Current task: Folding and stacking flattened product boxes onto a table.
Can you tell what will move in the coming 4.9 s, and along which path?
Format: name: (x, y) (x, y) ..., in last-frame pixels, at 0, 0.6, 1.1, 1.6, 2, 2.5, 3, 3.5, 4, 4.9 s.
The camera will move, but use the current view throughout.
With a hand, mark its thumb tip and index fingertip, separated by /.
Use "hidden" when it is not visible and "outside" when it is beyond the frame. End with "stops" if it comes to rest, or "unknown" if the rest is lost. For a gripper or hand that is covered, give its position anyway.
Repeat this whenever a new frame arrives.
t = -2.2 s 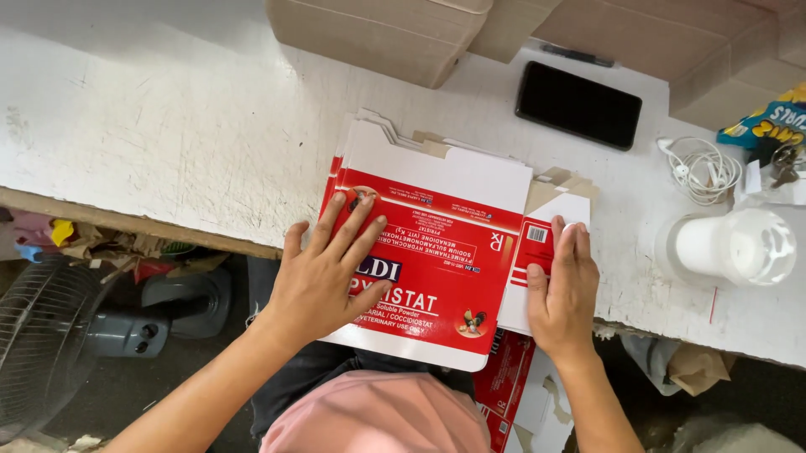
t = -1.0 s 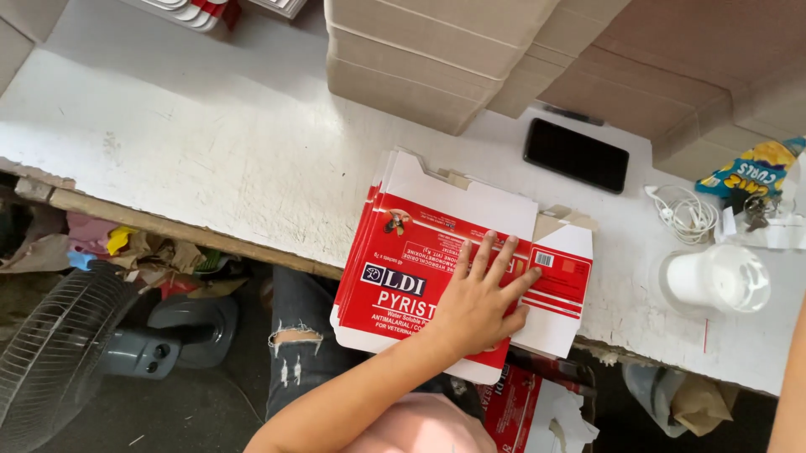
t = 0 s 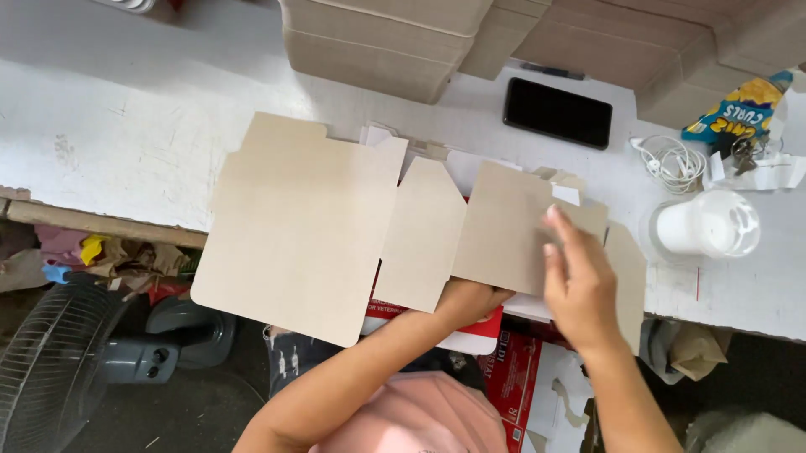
red and white printed carton: (416, 237) (408, 224) (463, 244) (457, 244) (462, 242) (463, 241) (468, 249) (464, 249) (455, 254) (456, 252)
left hand: (506, 288)/(504, 271) (483, 265)/(482, 246) (428, 258)/(419, 196) (422, 263)/(414, 205) (423, 264)/(415, 205) (440, 347)/(438, 262) (438, 358)/(442, 269) (435, 359)/(439, 271) (441, 360)/(442, 278) (442, 359)/(442, 277)
right hand: (536, 255)/(547, 213) (520, 228)/(543, 185) (522, 226)/(553, 181) (517, 227)/(567, 175) (649, 216)/(763, 193) (674, 251)/(738, 217) (674, 238)/(704, 227) (705, 257)/(716, 238) (538, 250)/(535, 230) (586, 294)/(572, 265)

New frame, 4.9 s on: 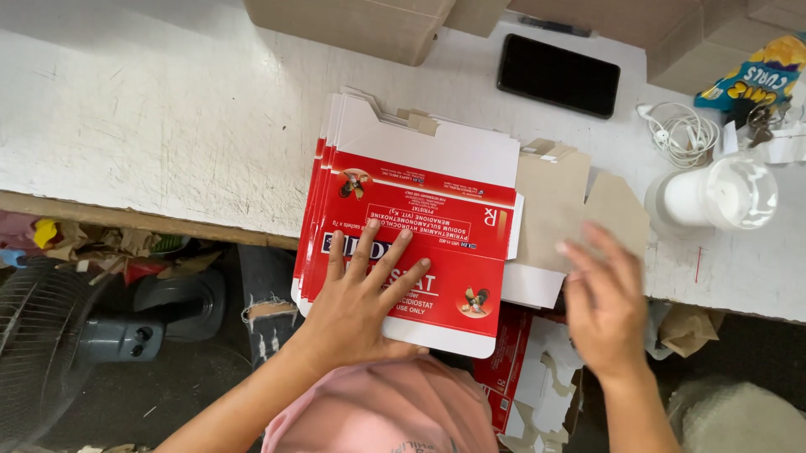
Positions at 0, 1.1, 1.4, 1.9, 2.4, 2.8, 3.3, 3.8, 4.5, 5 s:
red and white printed carton: (441, 233) (440, 229) (438, 228) (437, 225) (440, 228) (462, 311) (460, 307) hidden hidden hidden
red and white printed carton: hidden hidden hidden hidden hidden (380, 246) (387, 220) (434, 245) (439, 238) (439, 231)
left hand: (426, 349)/(425, 261) (472, 307)/(445, 247) (514, 266)/(520, 217) (515, 265)/(522, 213) (516, 265)/(526, 216) (484, 268)/(481, 253) (453, 247)/(454, 232) (382, 248)/(375, 179) (400, 248)/(392, 191) (401, 351)/(410, 258)
right hand: (584, 276)/(569, 246) (515, 258)/(552, 211) (539, 236)/(602, 161) unknown

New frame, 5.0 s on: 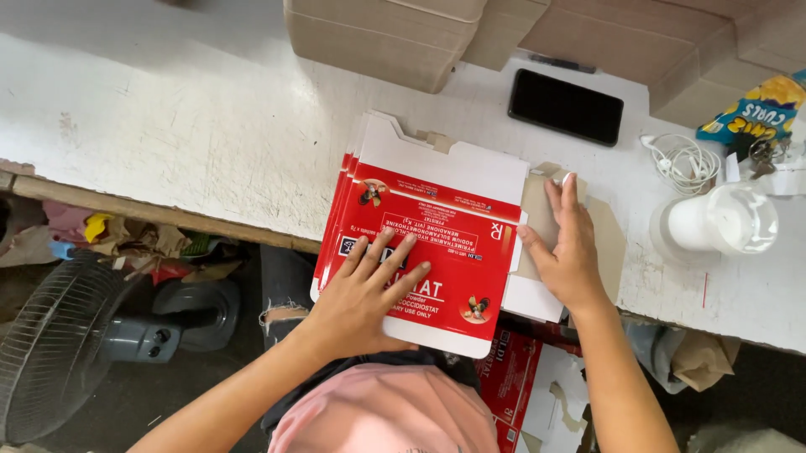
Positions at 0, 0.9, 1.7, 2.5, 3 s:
left hand: (413, 351)/(425, 264) (416, 352)/(423, 266) (417, 351)/(425, 265) (416, 260)/(413, 212) (519, 287)/(530, 239)
right hand: (520, 230)/(572, 172) (597, 288)/(593, 257) (630, 281)/(676, 227) (522, 265)/(561, 221) (591, 170)/(667, 90)

